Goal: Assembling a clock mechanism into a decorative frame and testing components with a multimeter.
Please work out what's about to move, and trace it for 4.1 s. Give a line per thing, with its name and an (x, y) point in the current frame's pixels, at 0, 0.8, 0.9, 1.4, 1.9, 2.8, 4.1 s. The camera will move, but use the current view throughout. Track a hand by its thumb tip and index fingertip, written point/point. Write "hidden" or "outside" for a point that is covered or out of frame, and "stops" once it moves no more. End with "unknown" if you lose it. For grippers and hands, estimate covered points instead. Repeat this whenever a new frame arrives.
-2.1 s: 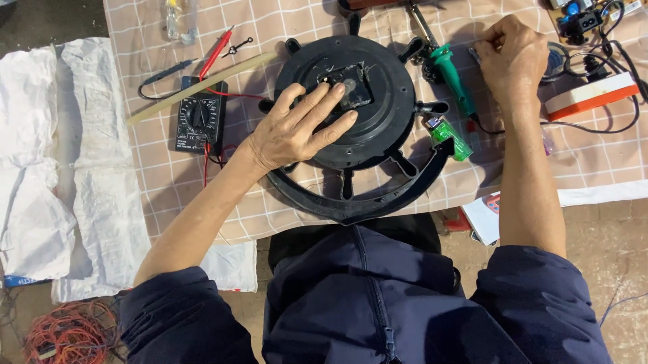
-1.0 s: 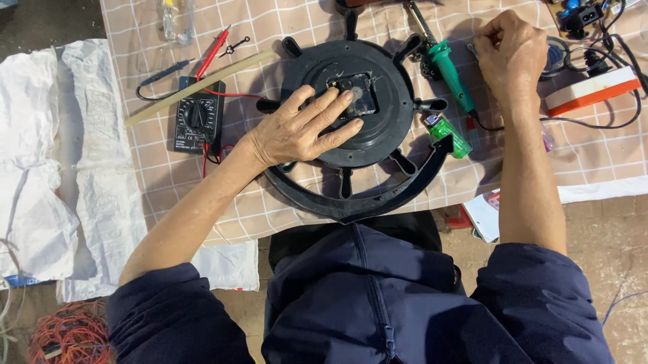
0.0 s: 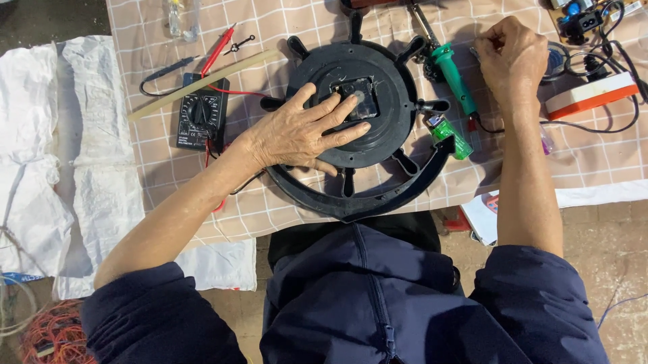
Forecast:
left hand: (339, 181)/(366, 125) (333, 177)/(361, 125) (333, 180)/(357, 121) (319, 160)/(296, 80) (320, 159)/(297, 76) (319, 159)/(295, 79) (319, 155)/(288, 80)
right hand: (486, 42)/(487, 39) (486, 42)/(488, 40) (485, 42)/(488, 40) (487, 41)/(490, 40) (484, 41)/(487, 40) (412, 105)/(410, 84) (427, 100)/(415, 86)

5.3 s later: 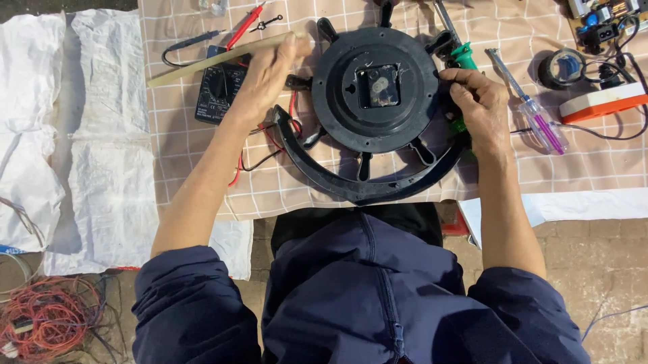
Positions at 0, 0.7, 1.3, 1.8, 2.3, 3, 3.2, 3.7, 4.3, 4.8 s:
round black clock back plate with mechanism: (376, 89) (375, 87) (377, 85) (377, 81) (369, 82) (265, 46) (260, 52) (258, 51) (243, 53) (214, 61)
black ship-wheel and anchor clock frame: (374, 106) (374, 106) (376, 103) (376, 98) (376, 97) (378, 88) (376, 86) (375, 84) (375, 84) (372, 95)
left hand: (291, 39)/(314, 51) (317, 54)/(295, 76) (321, 54)/(321, 63) (322, 54)/(319, 46) (317, 61)/(310, 48) (200, 50)/(200, 38) (194, 58)/(195, 48) (195, 56)/(198, 44) (178, 63)/(181, 51) (150, 81)/(150, 68)
right hand: (455, 88)/(443, 76) (453, 83)/(444, 72) (453, 81)/(446, 68) (453, 78)/(441, 69) (467, 76)/(457, 60) (448, 96)/(449, 78) (423, 92)/(437, 74) (406, 88)/(428, 73) (409, 97)/(425, 79) (398, 179)/(368, 136)

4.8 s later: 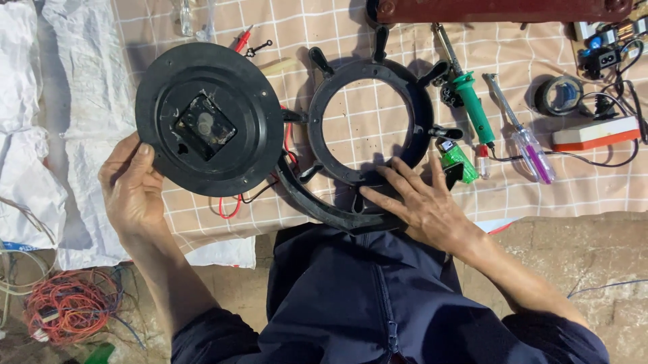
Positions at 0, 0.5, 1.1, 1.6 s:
round black clock back plate with mechanism: (210, 119) (159, 131) (163, 132) (169, 129)
black ship-wheel and anchor clock frame: (369, 139) (369, 139) (455, 129) (410, 195)
red-brown square wall clock: (501, 9) (501, 9) (501, 9) outside
left hand: (148, 147)/(146, 128) (107, 173)/(93, 160) (111, 175)/(101, 156) (115, 168)/(103, 153)
right hand: (393, 222)/(364, 190) (416, 220)/(404, 202) (502, 229)/(523, 193) (493, 327)/(445, 267)

